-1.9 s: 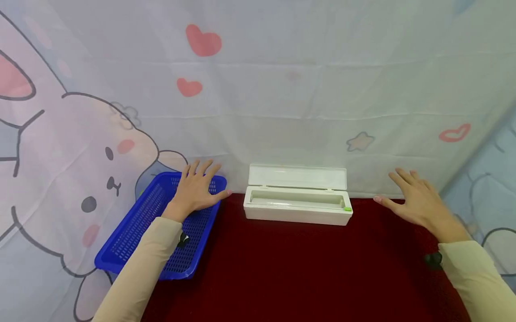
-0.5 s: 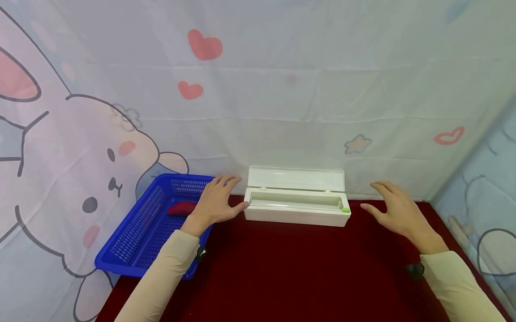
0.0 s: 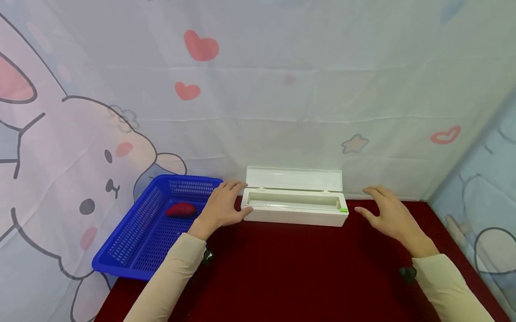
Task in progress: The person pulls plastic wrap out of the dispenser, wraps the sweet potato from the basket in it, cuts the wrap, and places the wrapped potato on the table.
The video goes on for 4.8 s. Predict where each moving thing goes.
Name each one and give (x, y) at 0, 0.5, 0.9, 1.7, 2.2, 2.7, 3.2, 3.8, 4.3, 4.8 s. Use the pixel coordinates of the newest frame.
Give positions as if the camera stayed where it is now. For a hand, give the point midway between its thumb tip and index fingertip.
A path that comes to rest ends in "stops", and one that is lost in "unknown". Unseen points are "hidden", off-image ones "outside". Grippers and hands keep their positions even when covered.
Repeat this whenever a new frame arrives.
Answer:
left hand: (248, 194) (252, 198) (253, 200) (251, 203) (251, 205) (249, 205) (247, 206) (243, 204) stops
right hand: (352, 198) (347, 201) (343, 204) (335, 209) (333, 210) (330, 211) (331, 211) (331, 210) stops

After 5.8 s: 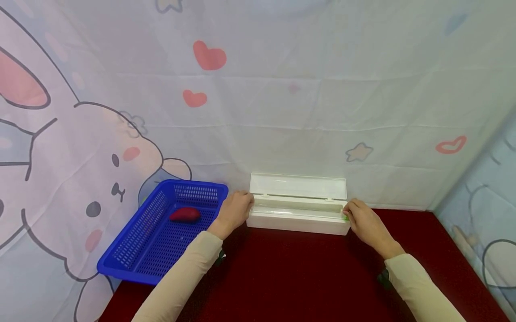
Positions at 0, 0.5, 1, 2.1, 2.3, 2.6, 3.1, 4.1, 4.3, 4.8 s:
clear plastic wrap: (298, 211) (298, 212) (298, 211) (299, 208) (299, 207) (299, 206) (299, 205) (299, 200) stops
left hand: (251, 201) (251, 203) (250, 203) (249, 196) (249, 195) (249, 193) (248, 190) (248, 182) stops
right hand: (337, 210) (338, 212) (340, 210) (343, 205) (343, 204) (344, 202) (345, 198) (347, 190) stops

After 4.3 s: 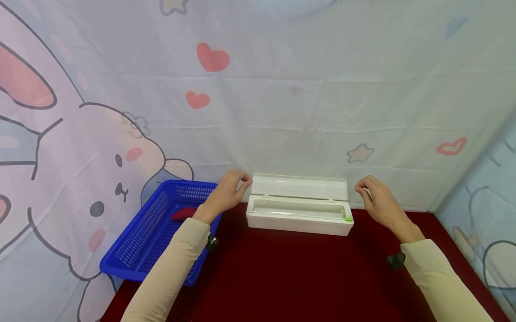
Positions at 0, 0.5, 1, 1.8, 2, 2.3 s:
left hand: (250, 181) (249, 179) (249, 176) (249, 172) (250, 170) (251, 167)
right hand: (348, 188) (349, 185) (350, 182) (352, 179) (352, 177) (354, 174)

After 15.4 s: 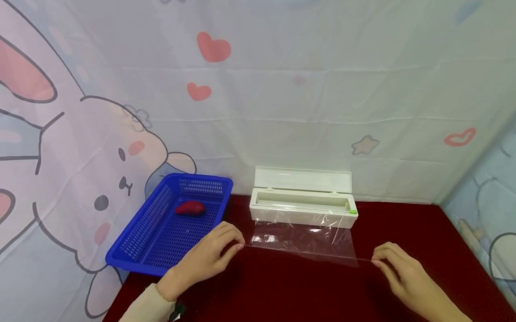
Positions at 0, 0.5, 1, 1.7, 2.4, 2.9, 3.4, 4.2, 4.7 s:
clear plastic wrap: (303, 236) (303, 239) (304, 243) (303, 248) (303, 253) (303, 255) (303, 257) (302, 259) (302, 261)
left hand: (242, 240) (242, 248) (244, 255) (243, 264) (243, 272) (243, 276) (242, 278) (240, 287) (241, 290)
right hand: (363, 256) (359, 265) (362, 274) (359, 283) (354, 288) (352, 292) (352, 294) (350, 299) (346, 301)

